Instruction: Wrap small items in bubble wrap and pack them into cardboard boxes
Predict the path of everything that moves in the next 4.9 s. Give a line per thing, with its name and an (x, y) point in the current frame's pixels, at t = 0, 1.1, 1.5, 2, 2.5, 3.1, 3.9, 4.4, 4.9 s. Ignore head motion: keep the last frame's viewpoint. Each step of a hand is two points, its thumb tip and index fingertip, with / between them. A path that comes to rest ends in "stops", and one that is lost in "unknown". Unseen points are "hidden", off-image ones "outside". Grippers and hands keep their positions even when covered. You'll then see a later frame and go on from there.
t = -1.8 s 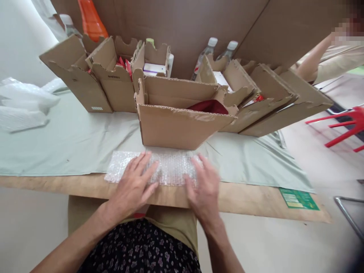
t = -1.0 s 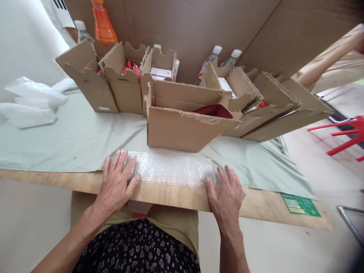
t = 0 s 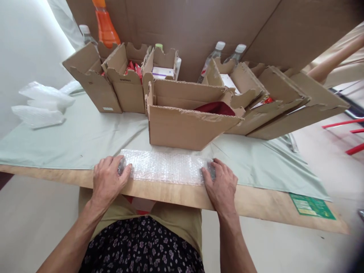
long bubble wrap sheet: (165, 166) (177, 184) (131, 161) (131, 152) (127, 143) (126, 143) (131, 152) (134, 158) (134, 167)
left hand: (127, 163)/(123, 157) (128, 160)/(134, 158) (112, 112)/(118, 110) (131, 171)/(137, 164) (121, 161)/(118, 146) (127, 171)/(128, 165) (128, 173)/(129, 166) (125, 170)/(126, 164) (127, 175)/(129, 170)
right hand: (206, 167)/(209, 164) (220, 198)/(218, 181) (154, 195)/(148, 182) (144, 187)/(139, 184) (141, 161)/(147, 144) (145, 166)/(136, 165) (146, 176)/(139, 173) (146, 176)/(141, 169) (146, 181)/(145, 169)

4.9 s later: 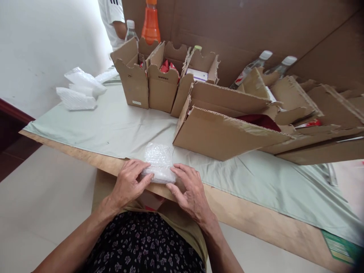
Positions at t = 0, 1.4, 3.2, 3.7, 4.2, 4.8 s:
long bubble wrap sheet: (158, 165) (165, 178) hidden (217, 132) hidden hidden
cardboard box with dark red pouch: (225, 127) (225, 127) (225, 129) (224, 125) (210, 125) (188, 124)
left hand: (150, 171)/(152, 166) (162, 177)/(156, 152) (187, 139)/(193, 143) (188, 140)/(198, 136) unknown
right hand: (168, 182)/(168, 169) (172, 192)/(169, 169) unknown

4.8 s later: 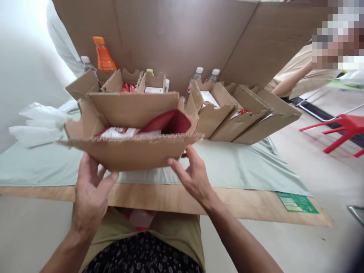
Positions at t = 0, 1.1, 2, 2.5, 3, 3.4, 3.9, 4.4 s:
cardboard box with dark red pouch: (139, 136) (196, 143) (191, 123) (185, 111) (183, 107) (182, 93) stops
cardboard box with white and purple packs: (153, 84) (153, 84) (153, 84) (153, 84) (153, 84) (153, 84) (149, 99) (155, 139)
left hand: (119, 167)/(104, 143) (171, 141)/(165, 125) (176, 143)/(175, 124) (173, 138)/(172, 125) (170, 136)/(170, 129) (161, 132)/(166, 134) (139, 124)/(144, 123) (123, 156)/(116, 146)
right hand: (173, 158)/(175, 153) (189, 189)/(202, 172) (175, 172)/(177, 152) (170, 151)/(173, 135) (172, 144)/(171, 131) (172, 140)/(167, 133) (154, 107)/(152, 102) (185, 164)/(180, 164)

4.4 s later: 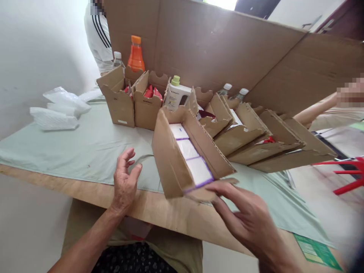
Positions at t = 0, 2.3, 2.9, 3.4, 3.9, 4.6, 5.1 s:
cardboard box with white and purple packs: (187, 155) (203, 148) stops
short bubble wrap sheet: (54, 119) (107, 166) (183, 236) (180, 189) (182, 190) (178, 189) (178, 189)
left hand: (139, 162)/(133, 150) (92, 171)/(90, 166) (149, 251)/(161, 240) (146, 172)/(149, 165) (172, 193)/(178, 181) (155, 196)/(156, 178) (167, 197)/(171, 182)

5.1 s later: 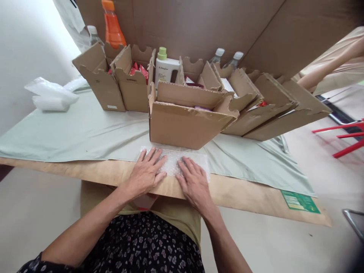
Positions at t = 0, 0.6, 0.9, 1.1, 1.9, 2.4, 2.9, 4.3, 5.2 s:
short bubble wrap sheet: (173, 162) (173, 162) (174, 163) (175, 163) (173, 162) (158, 165) (156, 159) (161, 161) (165, 172)
left hand: (164, 170)/(167, 157) (159, 177)/(163, 165) (155, 172)/(158, 161) (157, 172)/(160, 161) (164, 168)/(168, 160) (150, 157)/(152, 146) (148, 146)/(150, 139) (146, 154)/(147, 144) (152, 163)/(153, 158)
right hand: (179, 172)/(177, 162) (190, 177)/(186, 169) (208, 173)/(208, 166) (199, 164)/(201, 160) (189, 163)/(194, 150) (168, 169)/(165, 161) (165, 167)/(160, 162) (173, 158)/(175, 154) (181, 163)/(183, 163)

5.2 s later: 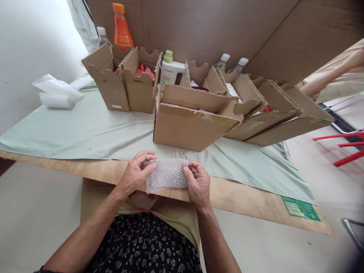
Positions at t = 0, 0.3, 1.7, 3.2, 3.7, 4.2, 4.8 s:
short bubble wrap sheet: (167, 174) (171, 175) (168, 171) (197, 105) (192, 111) (185, 112) (189, 111)
left hand: (155, 164)/(156, 160) (157, 164)/(155, 170) (153, 167)/(154, 154) (184, 101)/(182, 108) (179, 107)/(182, 110) (172, 107)/(179, 107) (168, 108)/(172, 112)
right hand: (184, 166)/(186, 166) (189, 165)/(189, 166) (183, 171)/(189, 155) (214, 116)/(208, 118) (210, 116)/(210, 124) (202, 120)/(194, 119) (215, 114)/(208, 119)

